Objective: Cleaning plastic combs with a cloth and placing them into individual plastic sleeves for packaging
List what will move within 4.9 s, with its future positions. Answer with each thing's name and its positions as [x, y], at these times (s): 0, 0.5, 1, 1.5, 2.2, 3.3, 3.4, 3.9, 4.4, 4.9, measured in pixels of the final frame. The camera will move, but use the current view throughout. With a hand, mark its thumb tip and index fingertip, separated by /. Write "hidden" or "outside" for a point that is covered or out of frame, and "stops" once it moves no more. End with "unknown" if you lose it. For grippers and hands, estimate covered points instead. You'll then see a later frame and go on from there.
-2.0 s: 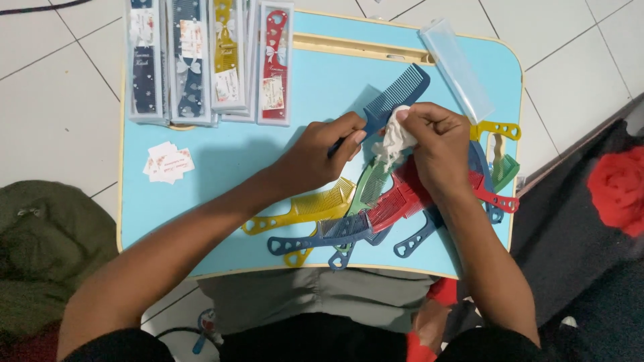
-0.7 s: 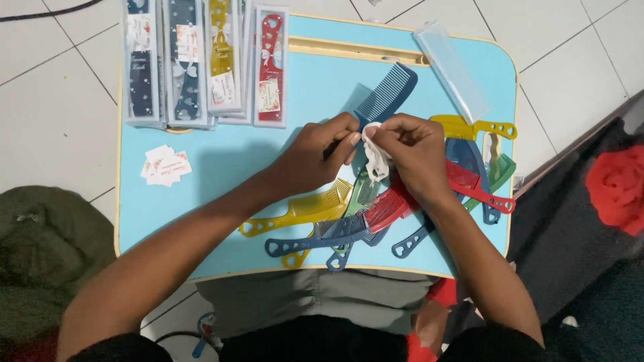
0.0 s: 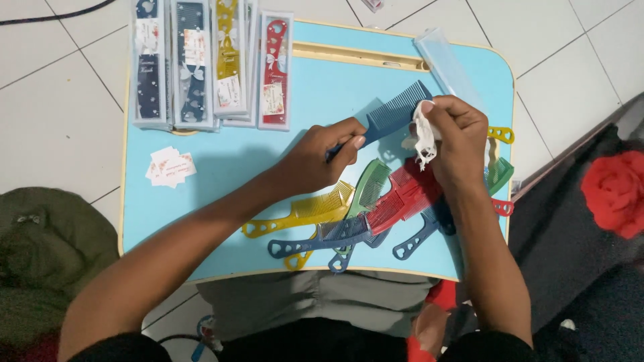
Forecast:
dark blue plastic comb: [380, 122] [379, 136] [380, 149] [383, 152] [383, 141] [373, 113] [372, 112] [366, 106] [376, 114] [380, 116]
crumpled white cloth: [424, 134] [439, 147] [446, 164] [444, 155] [440, 137] [401, 134] [396, 132] [375, 156] stops
left hand: [358, 136]/[361, 153] [354, 141]/[355, 157] [354, 158]/[353, 164] [355, 161]/[353, 167] [361, 148]/[358, 160] [357, 134]/[358, 135] [358, 132]/[357, 134] [345, 128]/[353, 131] [357, 138]/[357, 150] [355, 138]/[360, 150]
right hand: [423, 102]/[424, 112] [426, 125]/[427, 128] [429, 149]/[427, 149] [427, 142]/[429, 136] [431, 114]/[430, 112] [403, 111]/[410, 112] [400, 111]/[405, 110] [369, 143]/[372, 131] [372, 137]/[370, 132] [381, 134]/[377, 133]

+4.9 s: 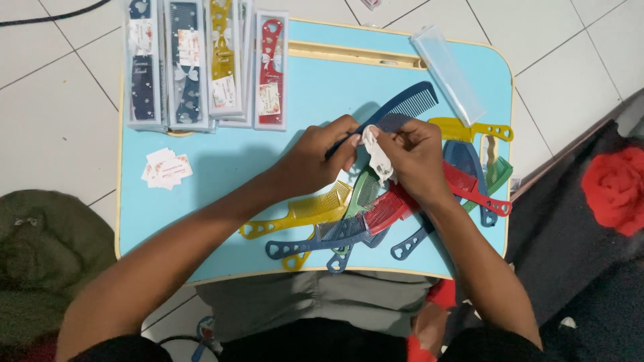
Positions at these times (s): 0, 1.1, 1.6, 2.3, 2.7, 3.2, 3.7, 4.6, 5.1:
dark blue plastic comb: [379, 115] [368, 103] [375, 110] [367, 105] [368, 104] [375, 114] stops
crumpled white cloth: [376, 153] [393, 138] [382, 146] [386, 144] [392, 138] [392, 136] [386, 143] [395, 125] [398, 127]
left hand: [355, 137]/[359, 150] [347, 122]/[356, 135] [356, 130]/[358, 142] [346, 121]/[354, 134] [346, 122]/[356, 135] [352, 130]/[356, 146] [350, 129]/[352, 143] [351, 131]/[356, 147] [353, 132]/[357, 147]
right hand: [380, 133]/[377, 132] [391, 125]/[395, 107] [381, 124]/[389, 129] [383, 123]/[390, 127] [399, 119]/[395, 116] [389, 121]/[395, 123] [378, 129]/[388, 133] [397, 108]/[396, 116] [399, 107]/[401, 119]

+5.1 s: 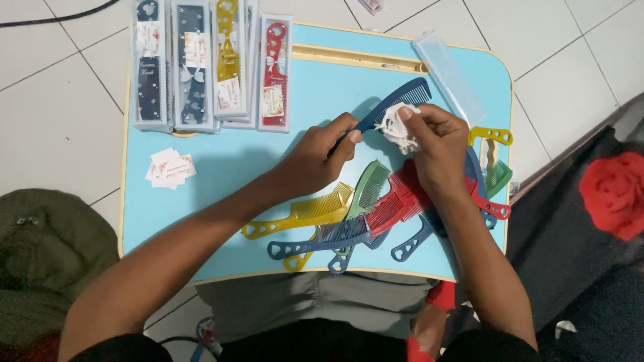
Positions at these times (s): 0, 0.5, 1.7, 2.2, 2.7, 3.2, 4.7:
crumpled white cloth: [399, 127] [382, 136] [384, 139] [393, 131] [384, 141] [411, 123] [380, 146]
left hand: [355, 131]/[358, 146] [355, 131]/[360, 145] [352, 131]/[354, 147] [353, 128]/[356, 144] [354, 130]/[358, 146] [354, 131]/[355, 147] [359, 144]/[365, 130]
right hand: [401, 106]/[402, 118] [381, 123]/[388, 134] [380, 124]/[384, 134] [392, 114]/[398, 122] [381, 126]/[383, 131] [416, 100]/[414, 112] [380, 136]/[383, 136]

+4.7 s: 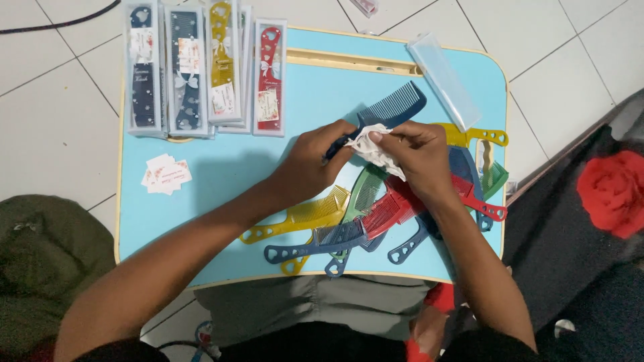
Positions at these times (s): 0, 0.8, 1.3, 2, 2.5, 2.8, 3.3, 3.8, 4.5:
dark blue plastic comb: [374, 121] [377, 131] [374, 123] [374, 121] [401, 104] [398, 103] [399, 99] [391, 101] [398, 101]
crumpled white cloth: [375, 149] [420, 127] [439, 115] [369, 150] [396, 126] [370, 147] stops
left hand: [354, 147]/[359, 133] [357, 149]/[368, 139] [356, 145]/[368, 137] [347, 143]/[361, 112] [353, 142]/[359, 142] [354, 143]/[356, 149] [357, 149]/[357, 148] [352, 147]/[357, 148] [354, 147]/[352, 157]
right hand: [375, 139]/[377, 139] [420, 108]/[419, 114] [447, 93]/[440, 98] [364, 141]/[368, 135] [398, 112]/[398, 123] [367, 138]/[367, 142] [377, 130]/[375, 146] [376, 129]/[369, 143] [373, 133]/[373, 147]

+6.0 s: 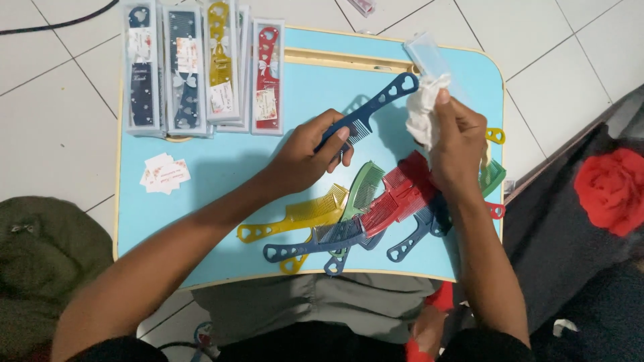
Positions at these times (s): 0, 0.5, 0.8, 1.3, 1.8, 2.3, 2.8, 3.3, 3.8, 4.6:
dark blue plastic comb: [362, 114] [369, 128] [371, 127] [370, 130] [366, 126] [364, 119] [369, 133] [368, 125] stops
crumpled white cloth: [425, 111] [389, 146] [414, 126] [421, 124] [395, 132] [442, 106] [387, 149] [390, 145] [380, 138] [383, 142]
left hand: [342, 128]/[352, 140] [350, 141]/[355, 155] [352, 142]/[355, 158] [349, 145]/[347, 162] [349, 136]/[352, 156] [346, 131]/[351, 151] [351, 145]/[352, 160] [348, 137]/[354, 152] [343, 129]/[352, 145] [348, 132]/[356, 147]
right hand: [444, 90]/[417, 119] [384, 133]/[375, 132] [416, 112]/[404, 116] [422, 108]/[413, 118] [392, 117]/[387, 140] [451, 87]/[433, 112] [368, 140]/[372, 147] [382, 129]/[379, 132] [387, 136]/[378, 124] [384, 123]/[375, 133]

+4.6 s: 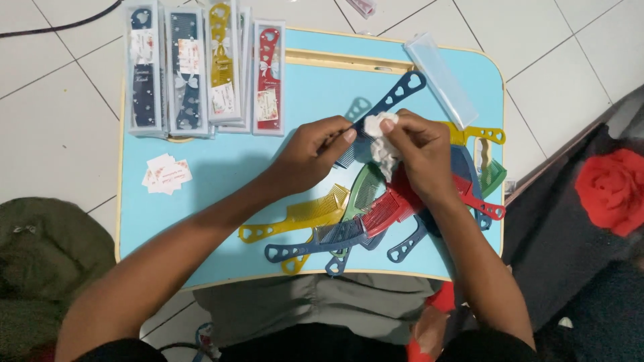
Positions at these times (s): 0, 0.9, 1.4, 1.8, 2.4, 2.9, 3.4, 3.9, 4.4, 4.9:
dark blue plastic comb: [368, 121] [353, 109] [385, 152] [518, 152] [474, 145] [454, 161] [478, 158] [457, 133] [434, 127] [411, 136]
crumpled white cloth: [382, 142] [386, 143] [396, 169] stops
clear plastic sleeve: [441, 81] [441, 81] [441, 81] [441, 81] [426, 71] [376, 136] [312, 156] [330, 164] [339, 171] [340, 174]
left hand: [348, 132]/[355, 147] [347, 134]/[349, 146] [361, 154]/[373, 158] [358, 158]/[368, 145] [357, 156]/[362, 137] [350, 136]/[356, 101] [322, 121]/[358, 128] [347, 159]/[364, 133] [356, 175]/[366, 131] [362, 180]/[369, 136]
right hand: [383, 123]/[375, 133] [386, 129]/[379, 145] [408, 130]/[396, 138] [618, 90]/[566, 121] [434, 111]/[459, 95] [409, 172]/[410, 136] [493, 119]/[463, 108] [510, 100]/[499, 80] [484, 104]/[476, 89] [472, 98]/[453, 84]

